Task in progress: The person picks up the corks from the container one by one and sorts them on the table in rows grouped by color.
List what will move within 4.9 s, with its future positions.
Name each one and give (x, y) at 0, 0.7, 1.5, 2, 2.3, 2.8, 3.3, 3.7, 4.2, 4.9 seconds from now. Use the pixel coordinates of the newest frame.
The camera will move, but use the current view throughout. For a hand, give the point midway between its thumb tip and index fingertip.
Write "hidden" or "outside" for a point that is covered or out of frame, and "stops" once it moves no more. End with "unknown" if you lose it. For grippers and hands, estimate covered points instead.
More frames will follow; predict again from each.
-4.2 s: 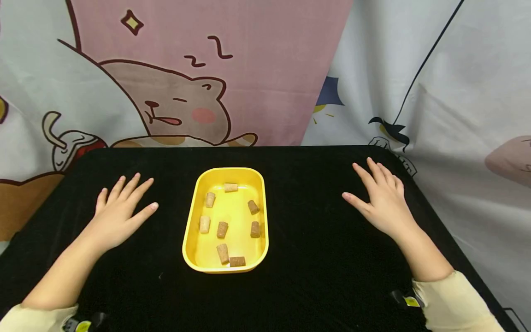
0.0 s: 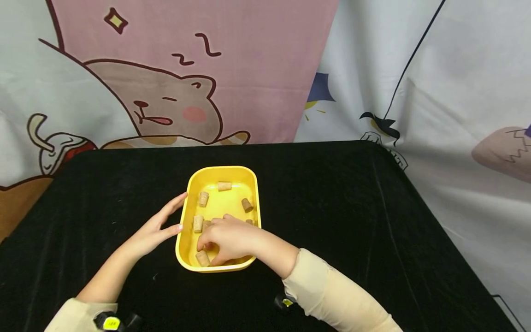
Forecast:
light tan cork: (202, 258) (204, 255) (211, 240) (231, 210) (254, 190) (278, 176) (282, 180) (281, 187) stops
right hand: (209, 261) (208, 260) (214, 243) (237, 213) (259, 192) (284, 177) (288, 181) (287, 188) (287, 189) (277, 176)

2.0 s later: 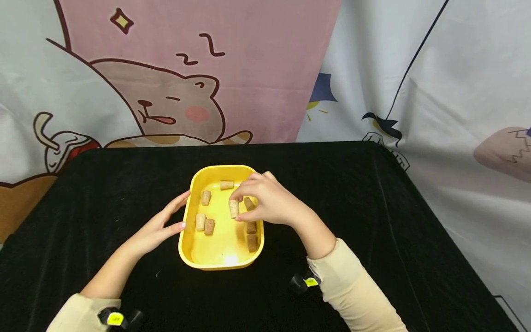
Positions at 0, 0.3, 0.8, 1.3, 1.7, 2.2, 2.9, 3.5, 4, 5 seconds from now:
light tan cork: (234, 208) (257, 188) (281, 175) (284, 179) (283, 187) stops
right hand: (239, 211) (262, 191) (286, 176) (290, 180) (289, 187) (289, 189) (279, 175) (250, 183) (226, 199) (203, 218)

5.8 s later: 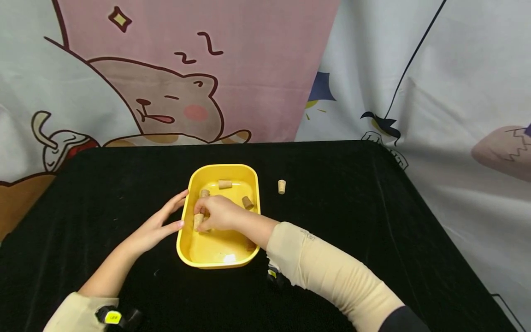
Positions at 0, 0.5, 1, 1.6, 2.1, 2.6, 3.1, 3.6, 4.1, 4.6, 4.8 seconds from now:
light tan cork: (198, 221) (198, 215) (211, 207) (253, 182) (287, 175) (298, 181) (296, 187) stops
right hand: (201, 223) (202, 217) (215, 208) (259, 182) (294, 175) (305, 180) (303, 185) (302, 186) (296, 173) (262, 177) (244, 186)

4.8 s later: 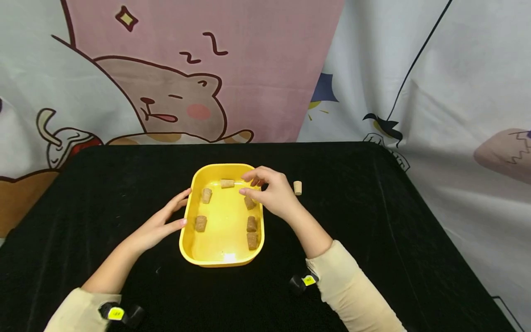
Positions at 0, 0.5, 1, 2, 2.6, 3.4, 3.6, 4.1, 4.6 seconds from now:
light tan cork: (207, 196) (207, 196) (207, 196) (206, 195) (201, 194) (220, 180) (239, 174) (284, 163) (314, 162)
right hand: (247, 185) (218, 189) (212, 191) (211, 195) (206, 195) (227, 180) (247, 174) (293, 164) (323, 162)

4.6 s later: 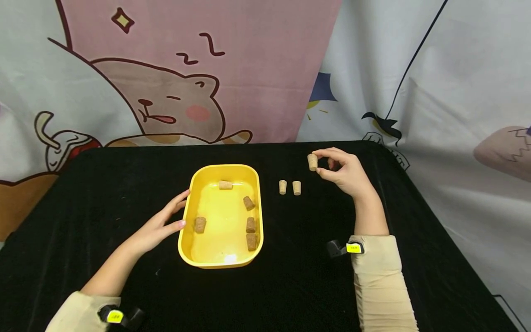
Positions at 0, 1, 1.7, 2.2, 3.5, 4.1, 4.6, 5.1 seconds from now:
light tan cork: (313, 162) (313, 184) stops
right hand: (322, 162) (321, 183) (320, 186) (319, 169) (244, 179) (232, 179) (229, 183) (230, 185)

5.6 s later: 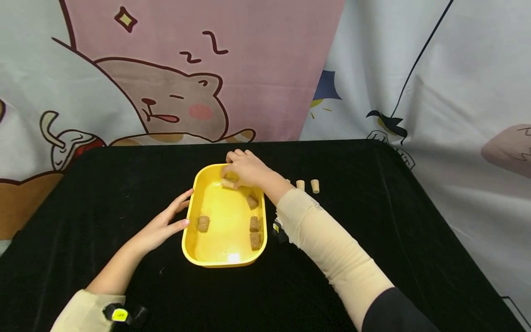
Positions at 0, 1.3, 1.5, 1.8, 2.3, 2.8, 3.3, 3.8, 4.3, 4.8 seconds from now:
light tan cork: (228, 184) (251, 178) (260, 178) (275, 172) (310, 169) (327, 176) (328, 185) stops
right hand: (232, 183) (258, 180) (267, 180) (283, 173) (318, 171) (335, 177) (337, 185) (336, 187) (337, 175) (313, 163)

